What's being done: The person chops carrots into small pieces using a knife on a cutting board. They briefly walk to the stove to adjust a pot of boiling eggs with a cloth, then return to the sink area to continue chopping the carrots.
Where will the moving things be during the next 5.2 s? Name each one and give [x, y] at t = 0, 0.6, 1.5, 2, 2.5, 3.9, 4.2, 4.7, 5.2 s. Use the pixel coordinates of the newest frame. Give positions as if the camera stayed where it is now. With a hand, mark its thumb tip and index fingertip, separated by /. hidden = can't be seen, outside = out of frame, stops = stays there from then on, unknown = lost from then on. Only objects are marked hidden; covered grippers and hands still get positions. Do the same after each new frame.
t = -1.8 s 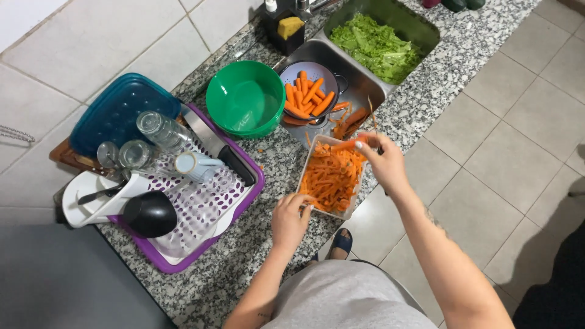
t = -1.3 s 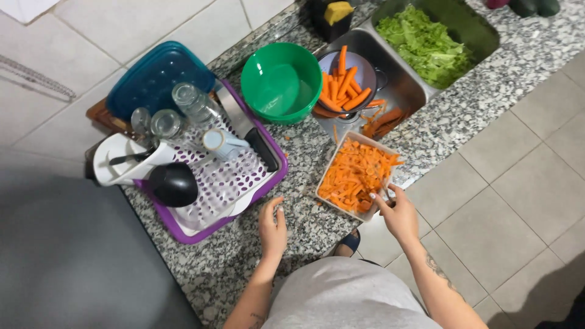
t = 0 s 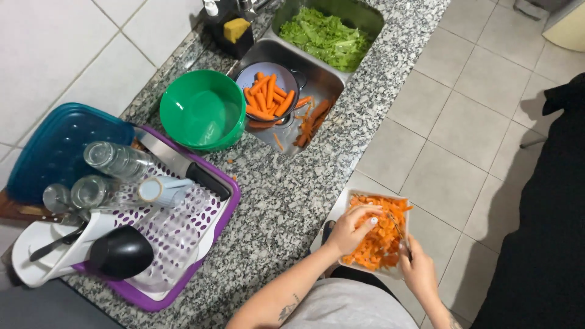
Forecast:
clear plastic container of carrot peels: [375, 232] [293, 194] stops
small black-handled knife: [403, 238] [319, 190] [361, 159] [383, 143] [300, 213] [301, 186] [298, 191] [301, 191] [295, 211]
thick carrot: hidden hidden hidden [284, 114] [277, 202] [294, 226] [283, 217] stops
left hand: [373, 219]/[381, 214] [286, 205]/[287, 198] [294, 136]/[294, 134] [277, 119]/[279, 132] [275, 221]/[283, 216] [288, 232]/[300, 242] [287, 236]/[289, 239] [279, 240]/[286, 242] [276, 233]/[289, 240]
right hand: [403, 247]/[404, 236] [320, 203]/[323, 186] unknown

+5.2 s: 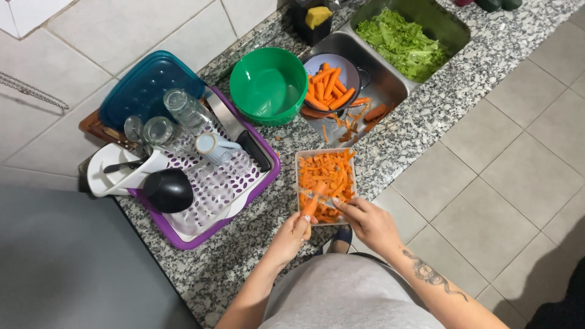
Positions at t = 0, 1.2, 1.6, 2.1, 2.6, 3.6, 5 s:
small black-handled knife: [329, 201] [329, 195] [340, 186] [317, 214] [331, 197] [335, 178] [330, 189]
left hand: [306, 215]/[316, 226] [313, 222]/[309, 231] [306, 229]/[305, 236] [306, 211]/[315, 220] [302, 213]/[315, 227] [314, 222]/[312, 226] [297, 213]/[304, 227]
right hand: [343, 215]/[339, 207] [342, 209]/[338, 201] [354, 200]/[346, 187] [337, 225]/[327, 207] [349, 213]/[338, 195] [346, 193]/[340, 182] [347, 208]/[337, 189]

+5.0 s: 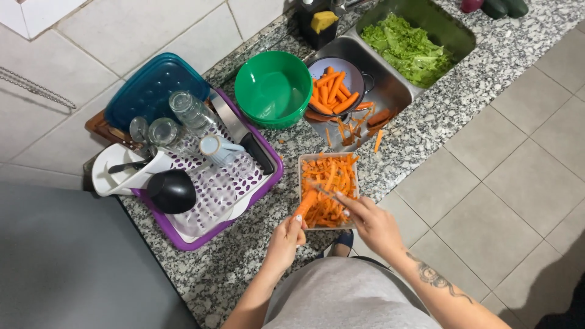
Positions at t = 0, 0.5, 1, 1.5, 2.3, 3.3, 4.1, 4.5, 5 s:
small black-handled knife: [333, 195] [344, 186] [335, 195] [352, 188] [352, 196] [346, 189] [347, 187] [340, 194] [339, 187]
thick carrot: [304, 207] [312, 208] [313, 210] [312, 209] [311, 213] [315, 212] [306, 214] [308, 211] [320, 221]
left hand: [300, 218]/[307, 232] [301, 223]/[310, 238] [304, 215]/[315, 236] [305, 226]/[304, 236] [309, 202]/[307, 195] [305, 225]/[316, 228] [297, 226]/[310, 234] [299, 225]/[314, 236] [321, 231]/[318, 231]
right hand: [350, 214]/[340, 195] [358, 203]/[349, 188] [350, 212]/[339, 196] [358, 198]/[350, 185] [341, 210]/[344, 213] [365, 207]/[354, 191] [363, 205]/[353, 188] [355, 210]/[346, 194] [333, 194]/[339, 208]

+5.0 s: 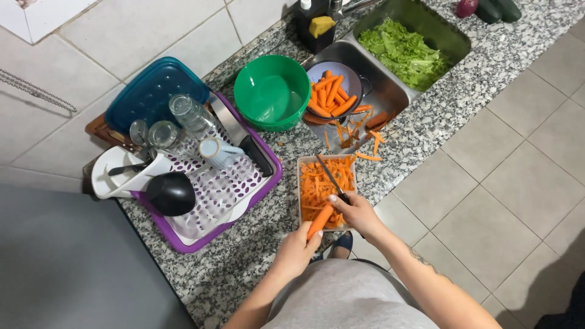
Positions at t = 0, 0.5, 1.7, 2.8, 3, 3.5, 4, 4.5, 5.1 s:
small black-handled knife: [337, 187] [325, 206] [326, 207] [336, 188] [323, 212] [342, 193] [338, 197] [321, 208] [341, 184]
thick carrot: [319, 221] [306, 210] [304, 212] [318, 218] [307, 214] [308, 213] [306, 213] [302, 220] [320, 218]
left hand: [320, 231]/[317, 231] [306, 222]/[308, 228] [303, 224]/[311, 230] [318, 227]/[320, 223] [310, 222]/[312, 218] [302, 224]/[309, 224] [298, 218]/[312, 228] [297, 220]/[309, 232] [317, 228]/[322, 226]
right hand: [332, 194]/[337, 208] [342, 215]/[332, 200] [340, 218]/[330, 202] [340, 200]/[341, 195] [343, 226]/[331, 207] [356, 208]/[347, 192] [352, 212]/[344, 196] [336, 216]/[326, 200] [332, 193]/[327, 200]

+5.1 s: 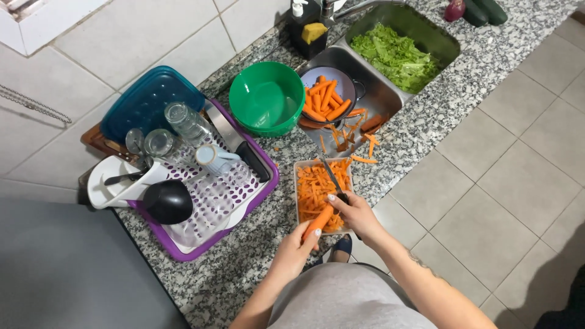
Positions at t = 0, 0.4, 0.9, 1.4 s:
small black-handled knife: [337, 187] [323, 213] [323, 203] [321, 206]
thick carrot: [318, 222] [304, 221] [301, 217] [299, 219]
left hand: [315, 231]/[320, 230] [306, 228]/[306, 230] [299, 225]/[306, 229] [299, 229]/[300, 230]
right hand: [329, 196]/[324, 203] [342, 223]/[328, 208] stops

